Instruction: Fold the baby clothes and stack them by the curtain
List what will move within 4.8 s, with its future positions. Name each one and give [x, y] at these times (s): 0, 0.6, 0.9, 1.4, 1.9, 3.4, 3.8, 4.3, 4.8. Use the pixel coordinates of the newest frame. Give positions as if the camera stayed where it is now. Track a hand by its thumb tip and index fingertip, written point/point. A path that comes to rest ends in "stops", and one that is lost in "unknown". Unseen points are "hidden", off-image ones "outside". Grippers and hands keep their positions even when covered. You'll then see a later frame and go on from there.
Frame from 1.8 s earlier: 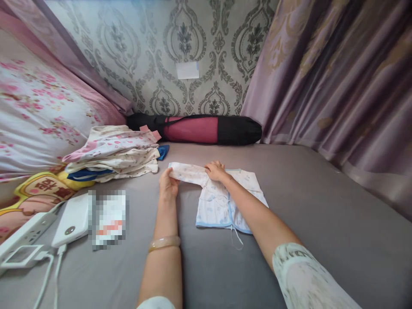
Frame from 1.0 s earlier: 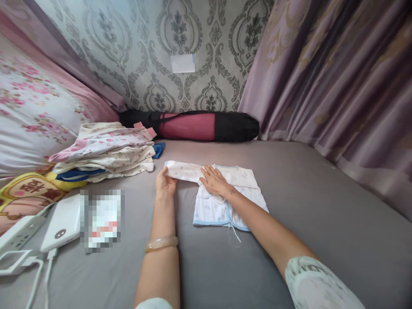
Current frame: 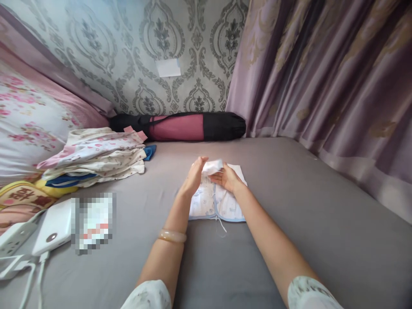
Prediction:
left hand: [198, 157]/[203, 159] [201, 179]/[201, 172] [203, 179]/[200, 172] [209, 172]/[210, 167] [214, 179]/[212, 169] [213, 189]/[211, 177] [213, 205]/[214, 191] [211, 210]/[211, 194] [191, 209]/[186, 198]
right hand: [223, 163]/[214, 167] [224, 170]/[222, 170] [225, 174]/[228, 169] [218, 174]/[217, 166] [217, 178]/[214, 170] [217, 188]/[214, 177] [216, 205]/[216, 188] [219, 205]/[217, 191] [251, 208]/[248, 200]

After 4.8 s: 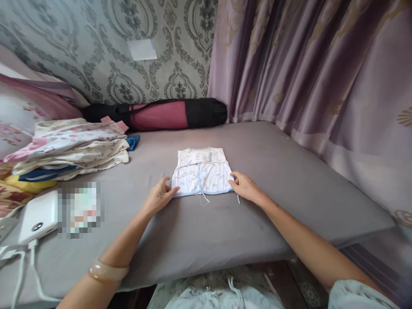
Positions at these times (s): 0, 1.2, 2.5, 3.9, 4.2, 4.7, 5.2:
white baby shirt with blue trim: [202, 172] [200, 161] [202, 158] stops
left hand: [178, 187]/[172, 180] [176, 172]/[183, 169] [178, 152]/[178, 156] [199, 159]/[198, 152] [200, 158]/[197, 152] [195, 157]/[191, 150] [191, 158]/[187, 152]
right hand: [231, 181]/[229, 176] [225, 165]/[218, 162] [224, 150]/[224, 150] [201, 159]/[199, 151] [202, 157]/[201, 150] [207, 155]/[208, 148] [212, 156]/[215, 149]

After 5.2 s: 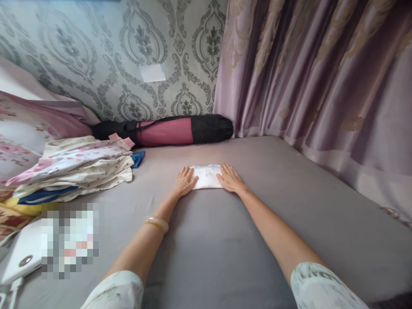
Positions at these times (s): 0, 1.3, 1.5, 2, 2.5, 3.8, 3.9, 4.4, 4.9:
left hand: [197, 177]/[192, 169] [188, 179]/[187, 172] [187, 178]/[187, 172] [185, 178]/[186, 171] [181, 178]/[182, 169] [190, 179]/[190, 171] [191, 180]/[191, 172] stops
right hand: [218, 175]/[221, 167] [204, 174]/[205, 167] [197, 175]/[200, 167] [195, 175]/[198, 167] [187, 177]/[191, 168] [199, 178]/[199, 170] [199, 178]/[198, 171] [207, 177]/[208, 169] [218, 173]/[221, 165]

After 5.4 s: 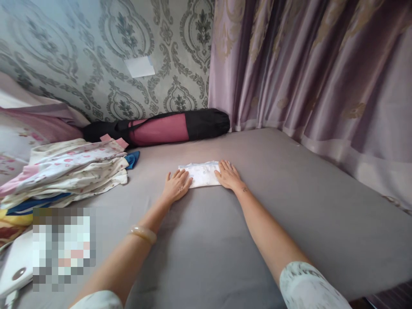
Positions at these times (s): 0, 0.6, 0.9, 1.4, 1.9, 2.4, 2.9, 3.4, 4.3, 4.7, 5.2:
white baby shirt with blue trim: [204, 174] [205, 174] [205, 174] [204, 175] [205, 174] [202, 161] [204, 192] stops
left hand: [191, 178]/[190, 174] [208, 173]/[207, 166] [206, 172]/[205, 165] [189, 167]/[190, 165] [187, 168]/[187, 167] [181, 158]/[182, 157] [174, 207]/[187, 202] [190, 193]/[195, 185] [201, 189]/[199, 179] [199, 190]/[195, 180] [191, 191]/[186, 181]
right hand: [216, 171]/[220, 163] [213, 172]/[213, 164] [217, 170]/[217, 162] [222, 167]/[220, 162] [222, 165]/[220, 161] [230, 158]/[225, 155] [240, 196]/[229, 198] [220, 191]/[211, 186] [206, 189]/[205, 177] [209, 189]/[212, 177] [220, 186]/[225, 174]

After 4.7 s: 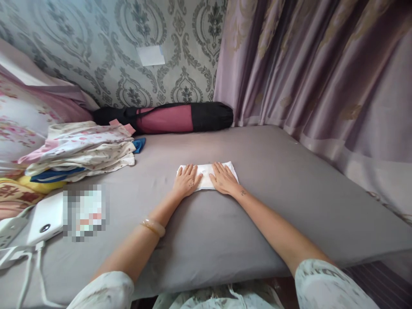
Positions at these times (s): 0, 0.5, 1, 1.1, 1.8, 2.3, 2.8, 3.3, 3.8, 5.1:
left hand: [201, 175]/[197, 167] [194, 175]/[189, 167] [190, 175]/[189, 166] [188, 175]/[188, 166] [184, 176]/[183, 168] [182, 176]/[181, 168] [176, 173]/[177, 166] [176, 172]/[177, 166] [175, 171]/[176, 166] [205, 176]/[205, 168]
right hand: [210, 175]/[213, 165] [220, 173]/[225, 164] [219, 172]/[223, 163] [217, 171]/[221, 162] [210, 173]/[212, 163] [201, 173]/[203, 164] [195, 174]/[197, 166] [184, 176]/[188, 166] [177, 179]/[179, 168] [208, 174]/[210, 165]

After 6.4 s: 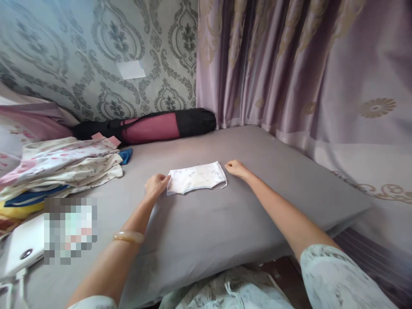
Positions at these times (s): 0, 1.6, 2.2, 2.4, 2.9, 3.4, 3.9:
white baby shirt with blue trim: [196, 178] [267, 159] [281, 159] [281, 159] [282, 161] [281, 162] [285, 162]
left hand: [169, 176]/[166, 179] [254, 159]/[250, 163] [274, 160]/[271, 163] [274, 161]/[272, 164] [271, 164]/[268, 168] [221, 167]/[217, 169] [207, 173]/[206, 171]

